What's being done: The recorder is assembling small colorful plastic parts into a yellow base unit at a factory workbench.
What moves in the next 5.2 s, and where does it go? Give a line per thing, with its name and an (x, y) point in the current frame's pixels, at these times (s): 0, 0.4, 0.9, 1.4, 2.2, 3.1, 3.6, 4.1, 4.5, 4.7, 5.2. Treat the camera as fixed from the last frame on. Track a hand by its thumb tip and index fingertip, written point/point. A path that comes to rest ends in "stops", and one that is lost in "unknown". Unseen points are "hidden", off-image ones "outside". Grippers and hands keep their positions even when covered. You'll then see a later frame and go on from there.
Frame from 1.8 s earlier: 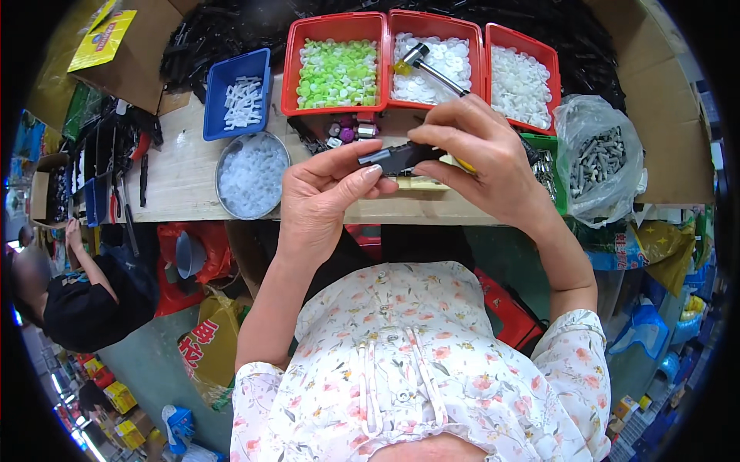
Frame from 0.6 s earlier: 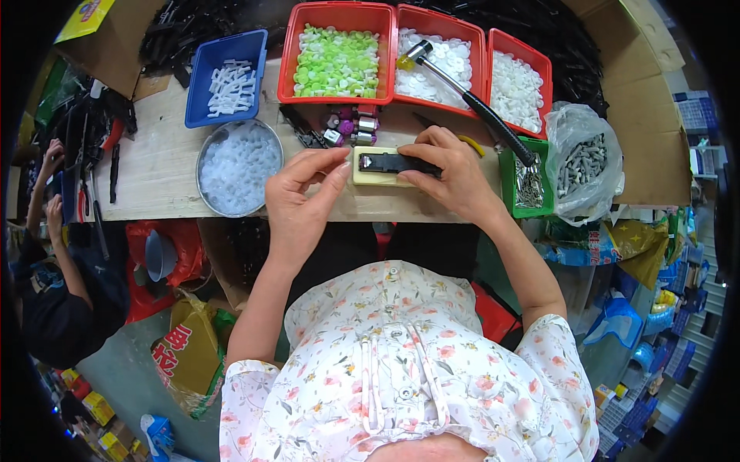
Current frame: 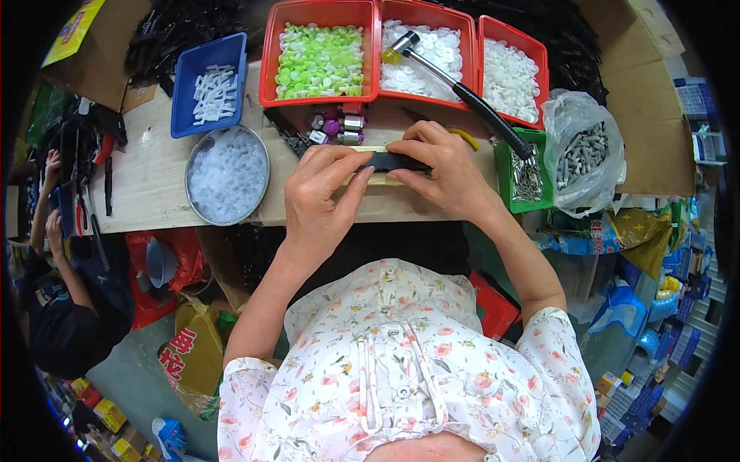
small mallet with black handle: (458, 88) (458, 88) (454, 82) (484, 191) (496, 191) (455, 167) (444, 171) (457, 185) (509, 188) (491, 197) (493, 120)
left hand: (364, 174)/(366, 156) (378, 181)/(384, 159) (383, 185)/(391, 163) (383, 184)/(391, 161) (381, 183)/(389, 163) (393, 201)/(397, 176) (392, 198)/(396, 176) (380, 185)/(380, 165) (386, 182)/(392, 163) (389, 182)/(395, 163) (395, 179)/(397, 161)
right hand: (396, 177)/(393, 149) (398, 179)/(393, 152) (446, 79)/(455, 70) (482, 196)/(482, 178) (485, 198)/(482, 162) (455, 178)/(439, 141) (453, 178)/(432, 142) (463, 190)/(450, 157) (498, 198)/(496, 165) (499, 201)/(491, 172) (488, 127)/(481, 98)

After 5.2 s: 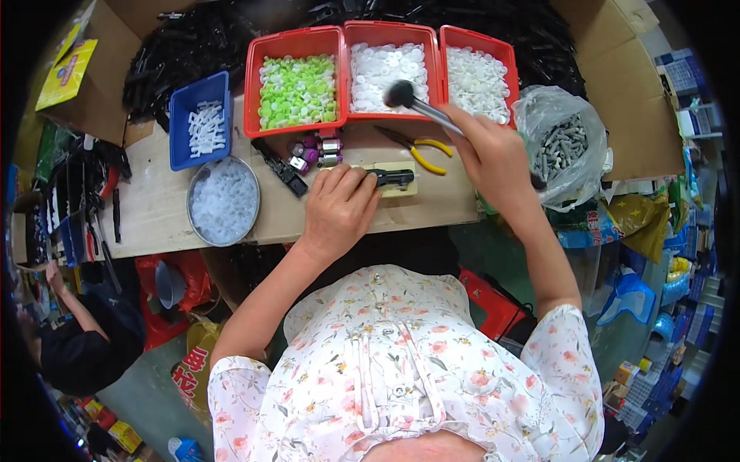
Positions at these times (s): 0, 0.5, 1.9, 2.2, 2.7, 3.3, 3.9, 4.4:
small mallet with black handle: (458, 128) (436, 82) stops
yellow-handled pliers: (413, 146) (416, 146) (423, 215) (398, 204) (422, 144) stops
black plastic housing cover: (382, 177) (363, 147) (347, 243) (318, 252) hidden hidden hidden hidden
black plastic housing shell: (382, 180) (363, 150) (347, 246) (319, 254) hidden hidden hidden hidden
black plastic housing shell: (281, 167) (281, 167) (281, 167) (281, 167) (281, 167) (286, 196) (373, 176) (364, 180)
left hand: (374, 192)/(374, 176) (358, 161)/(359, 138) (361, 216)/(382, 238) (333, 243)/(338, 255) (298, 216)/(294, 203) (304, 243)/(294, 235) (290, 193)/(300, 171) (306, 181)/(303, 164)
right hand: (457, 135)/(446, 108) (430, 154)/(432, 136) (436, 214)/(437, 210) (421, 207)/(414, 198) (438, 167)/(433, 146) (400, 182)/(386, 155) (400, 195)/(388, 181) (391, 198)/(379, 183)

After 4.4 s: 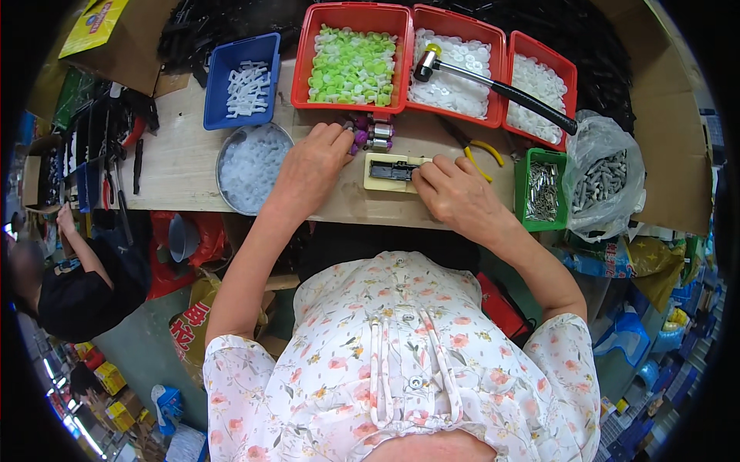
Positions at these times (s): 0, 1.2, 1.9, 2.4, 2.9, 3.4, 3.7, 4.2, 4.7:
small motor with purple cap: (351, 148) (381, 170) stops
thin metal axle pin: hidden hidden hidden hidden hidden (548, 197) (560, 197) (423, 139) (432, 143)
left hand: (345, 161)/(345, 144) (351, 169)/(347, 149) (377, 190)/(381, 173) (361, 125)/(361, 113) (372, 73)/(371, 63) (366, 74)/(365, 63) (371, 70)/(365, 64) (402, 121)/(405, 122) (411, 128)/(414, 124)
right hand: (431, 195)/(421, 178) (394, 180)/(391, 157) (400, 182)/(397, 158) (537, 184)/(542, 177) (543, 191)/(546, 190) (542, 194)/(547, 194) (550, 196)/(555, 195) (429, 148)/(433, 142) (435, 153)/(442, 148)

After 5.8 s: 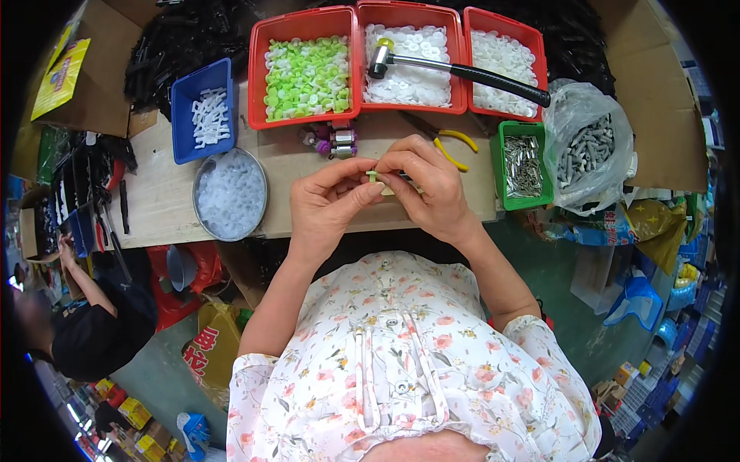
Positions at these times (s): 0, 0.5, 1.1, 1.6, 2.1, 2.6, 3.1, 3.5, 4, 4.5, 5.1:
flat white plastic gear: hidden hidden hidden hidden hidden hidden (424, 131) (422, 136) (408, 144) (349, 123) (347, 139)
thin metal axle pin: hidden hidden hidden hidden hidden (519, 161) (434, 140) (429, 143) (412, 147) hidden hidden
left hand: (373, 186)/(370, 158) (359, 195)/(356, 175) (371, 203)/(366, 183) (369, 191)/(368, 176) (408, 89)/(405, 80) (413, 80)/(409, 76) (415, 131)/(417, 125) (411, 144)/(415, 131) (395, 138)/(402, 137) (338, 122)/(346, 118) (333, 139)/(339, 132)
right hand: (385, 176)/(384, 166) (385, 174)/(382, 164) (385, 176)/(381, 167) (497, 154)/(498, 146) (516, 161)/(519, 156) (523, 162)/(527, 160) (444, 151)/(450, 145) (438, 153)/(444, 147) (422, 160)/(423, 147) (439, 139)/(435, 126) (419, 144)/(413, 137)

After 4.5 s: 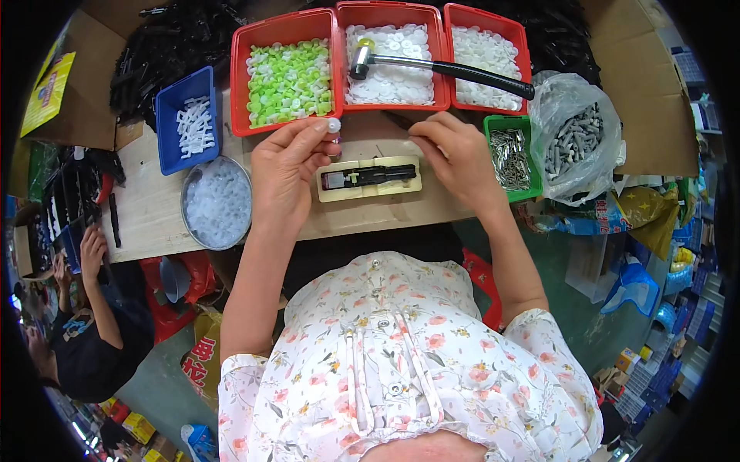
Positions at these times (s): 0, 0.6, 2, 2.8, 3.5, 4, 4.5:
flat white plastic gear: (333, 125) (331, 141) (387, 154) (383, 147) (381, 160) (370, 167) (375, 166)
thin metal axle pin: hidden hidden (390, 147) (386, 149) (384, 159) (372, 164) (376, 165)
left hand: (322, 125)/(329, 120) (317, 142)/(323, 135) (380, 152)/(383, 145) (372, 151)/(371, 147) (369, 164)/(374, 155) (356, 167)/(365, 158) (366, 174)/(369, 157)
right hand: (424, 137)/(419, 124) (405, 143)/(398, 136) (398, 152)/(400, 141) (397, 157)/(397, 150) (401, 161)/(393, 151) (383, 166)/(377, 156) (387, 173)/(387, 162)

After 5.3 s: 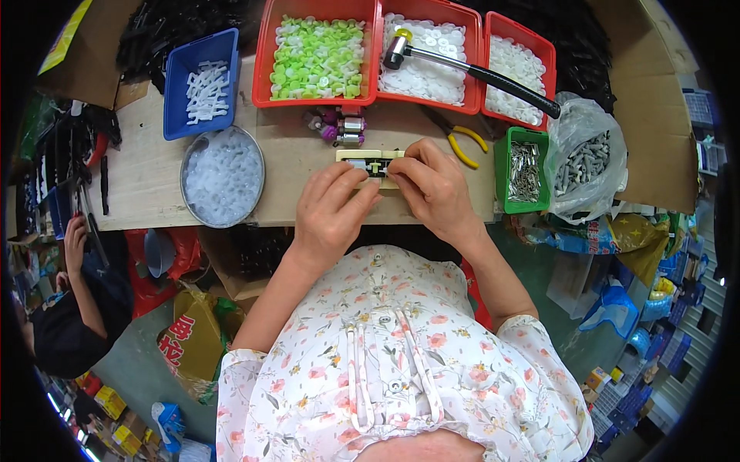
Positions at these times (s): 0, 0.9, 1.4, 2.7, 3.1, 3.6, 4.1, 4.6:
small white plastic gear: hidden hidden hidden hidden hidden (475, 110) (450, 119) (451, 135)
thin metal axle pin: hidden hidden hidden hidden (527, 168) (484, 125) (457, 130) (453, 142)
left hand: (370, 199)/(372, 182) (365, 193)/(376, 178) (368, 196)/(376, 177) (495, 60)/(496, 57) (488, 46)/(488, 41) (462, 117)/(461, 109) (438, 133)/(441, 124) (439, 148)/(443, 133)
right hand: (395, 176)/(395, 166) (395, 176)/(392, 167) (395, 176)/(391, 165) (517, 167)/(519, 165) (528, 172)/(532, 171) (493, 140)/(504, 135) (466, 142)/(475, 136) (448, 149)/(453, 133)

